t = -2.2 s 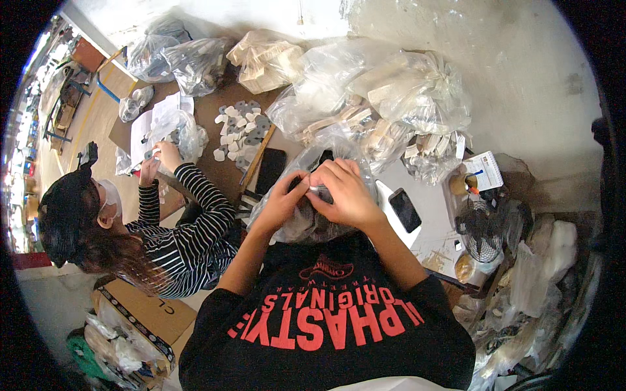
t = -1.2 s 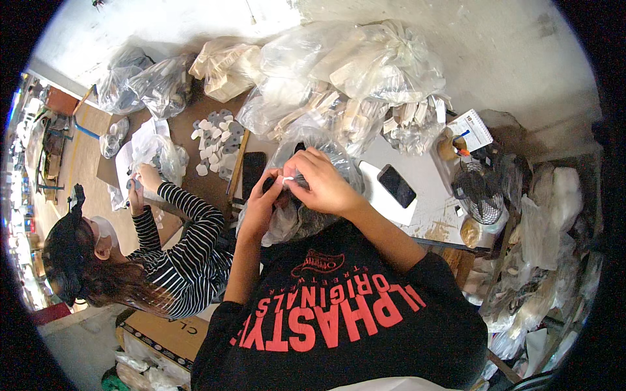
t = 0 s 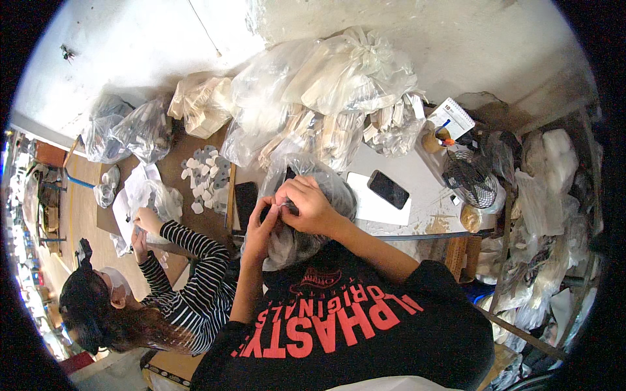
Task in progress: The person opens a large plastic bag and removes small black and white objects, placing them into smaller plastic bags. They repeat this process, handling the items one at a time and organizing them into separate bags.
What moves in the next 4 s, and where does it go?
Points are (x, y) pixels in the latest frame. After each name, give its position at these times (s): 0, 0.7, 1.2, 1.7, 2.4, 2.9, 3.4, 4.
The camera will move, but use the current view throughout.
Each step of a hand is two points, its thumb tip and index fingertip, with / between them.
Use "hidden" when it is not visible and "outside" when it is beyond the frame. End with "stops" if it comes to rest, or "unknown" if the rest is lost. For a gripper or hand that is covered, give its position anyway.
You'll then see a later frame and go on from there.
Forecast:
small clear bag of dark pieces: (318, 191) (323, 195) (287, 195) (291, 193) (295, 203) (284, 195) (284, 198) (287, 206)
stack of black fabric pieces: (265, 212) (259, 206) (246, 208) (271, 205) (262, 212) (244, 214) (252, 214) (261, 215)
left hand: (278, 206)/(278, 202) (267, 194)/(276, 197) (262, 195)/(257, 196) (290, 202)/(281, 190) (288, 218)/(278, 206) (264, 204)/(261, 202) (270, 202)/(267, 208) (287, 212)/(275, 192)
right hand: (283, 208)/(283, 201) (287, 208)/(283, 203) (286, 202)/(283, 190) (299, 199)/(291, 185) (300, 213)/(295, 202) (305, 206)/(306, 201) (295, 200)/(294, 192) (289, 209)/(294, 205)

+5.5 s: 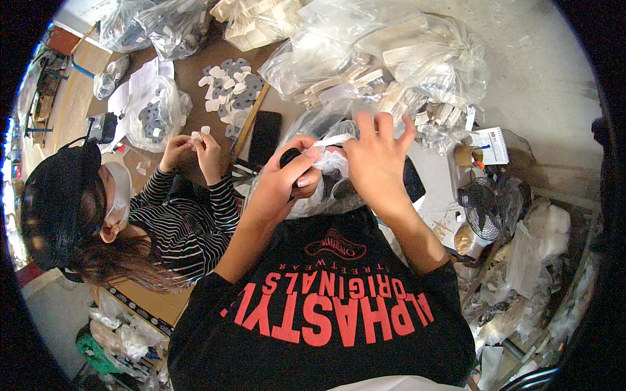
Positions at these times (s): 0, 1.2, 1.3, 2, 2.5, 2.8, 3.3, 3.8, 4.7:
small clear bag of dark pieces: (333, 156) (323, 151) (322, 149) (315, 125) (316, 128) (311, 124) (304, 118) (299, 127) (323, 140)
stack of black fabric pieces: (291, 159) (265, 174) (263, 173) (286, 175) (280, 167) (249, 172) (240, 170) (206, 174) (162, 121)
single black rounded piece: hidden (344, 150) (344, 150) (316, 153) (326, 163) (304, 172) (288, 153) hidden hidden
left hand: (311, 149)/(316, 154) (281, 150)/(285, 129) (280, 151)/(285, 127) (305, 154)/(322, 116) (296, 139)/(311, 109) (252, 129)/(295, 114) (252, 125)/(308, 108) (218, 138)/(254, 112) (161, 123)/(165, 117)
right hand: (342, 149)/(349, 149) (350, 155)/(354, 145) (350, 154)/(353, 144) (326, 157)/(328, 145) (325, 167)/(323, 148) (313, 172)/(312, 156) (293, 158)/(292, 140) (266, 150)/(264, 132) (347, 96)/(338, 98)

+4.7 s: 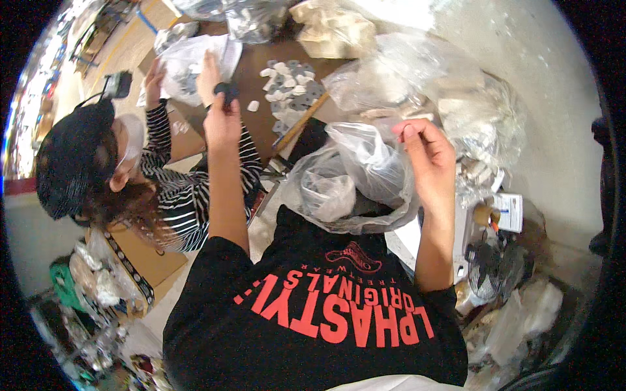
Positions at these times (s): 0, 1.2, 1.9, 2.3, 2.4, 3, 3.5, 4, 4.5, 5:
small clear bag of dark pieces: (372, 161) (367, 154) (390, 163) (383, 165) (382, 164) (378, 170) (396, 164) (378, 173) (374, 181) (376, 181)
stack of black fabric pieces: (225, 94) (237, 94) (213, 103) (193, 111) stops
left hand: (217, 95)/(222, 92) (219, 108)/(217, 107) (361, 134)/(375, 132) (347, 124)/(366, 126) (346, 120)/(366, 126) (384, 176)/(378, 114) (396, 181)/(400, 164) (366, 155)/(390, 145) (376, 164)/(391, 155) (379, 176)/(388, 162)
right hand: (403, 129)/(395, 129) (366, 170)/(380, 139) (418, 150)/(417, 139) (418, 148)/(411, 144) (407, 152)/(406, 142) (374, 167)/(372, 159) (398, 140)/(398, 141) (396, 151)/(394, 154) (383, 161)/(388, 165) (388, 160)/(393, 168)

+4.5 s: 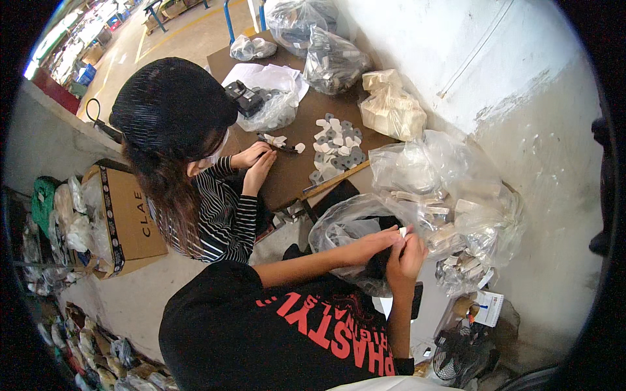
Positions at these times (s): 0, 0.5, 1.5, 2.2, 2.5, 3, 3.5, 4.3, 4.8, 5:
small clear bag of dark pieces: (386, 252) (388, 253) (386, 249) (386, 250) (386, 244) (387, 244) (384, 246) (378, 242) (380, 242) (377, 237)
left hand: (392, 239)/(405, 234) (392, 250)/(401, 240) (395, 233)/(403, 224) (388, 237)/(383, 243) (386, 222)/(395, 228) (385, 229)/(398, 221) (381, 239)/(392, 226) (374, 225)/(383, 218) (371, 229)/(379, 224) (369, 229)/(375, 222)
right hand: (399, 238)/(400, 243) (402, 239)/(404, 246) (398, 237)/(403, 234) (394, 245)/(396, 225) (394, 236)/(398, 232) (398, 232)/(397, 234) (385, 235)/(394, 233) (380, 236)/(382, 234) (384, 227)/(383, 225) (379, 221)/(379, 218)

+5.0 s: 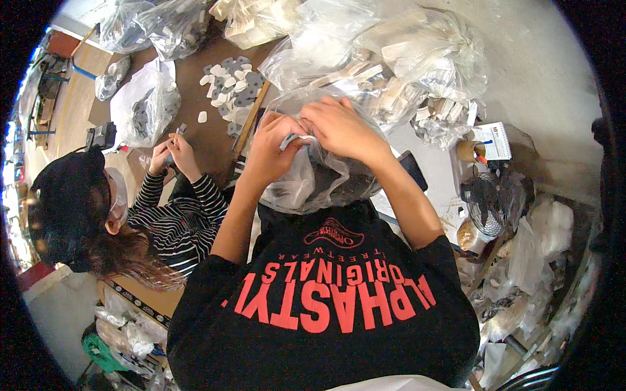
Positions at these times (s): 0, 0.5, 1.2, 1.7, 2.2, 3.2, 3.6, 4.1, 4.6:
small clear bag of dark pieces: (315, 147) (319, 142) (313, 138) (314, 136) (315, 137) (319, 137) (328, 134) stops
left hand: (303, 142)/(302, 133) (311, 123)/(306, 122) (309, 116)/(309, 115) (310, 121)/(312, 117) (313, 130)/(312, 121) (310, 131)/(308, 127) (270, 177)/(279, 151) (298, 186)/(308, 160) (307, 193)/(308, 172)
right hand: (308, 128)/(308, 124) (329, 134)/(327, 128) (319, 131)/(321, 124) (319, 129)/(322, 122) (322, 128)/(322, 120) (324, 133)/(320, 118) (323, 166)/(314, 144) (294, 208)/(276, 155) (295, 162)/(286, 164)

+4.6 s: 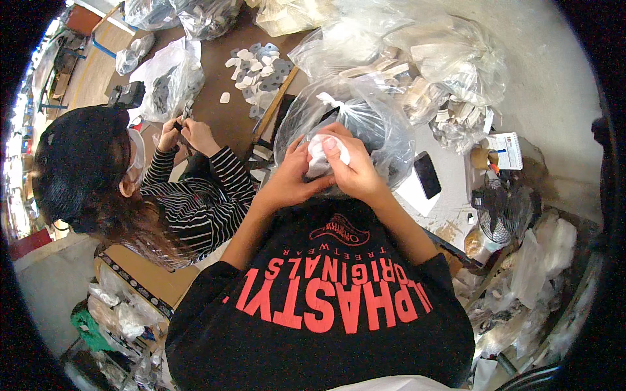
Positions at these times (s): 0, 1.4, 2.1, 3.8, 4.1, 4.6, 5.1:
small translucent bag of parts: (326, 158) (322, 157) (331, 160) (330, 169) (327, 168) (318, 160) (314, 163)
left hand: (329, 177)/(332, 157) (317, 141)/(318, 140) (328, 155)/(330, 137) (319, 162)/(321, 151) (318, 162)/(318, 155) (304, 136)/(300, 136) (303, 136)/(301, 140)
right hand: (325, 141)/(313, 144) (330, 146)/(330, 140) (336, 148)/(337, 142) (335, 151)/(336, 149) (322, 147)/(323, 146) (318, 142)/(321, 138) (311, 153)/(316, 146)

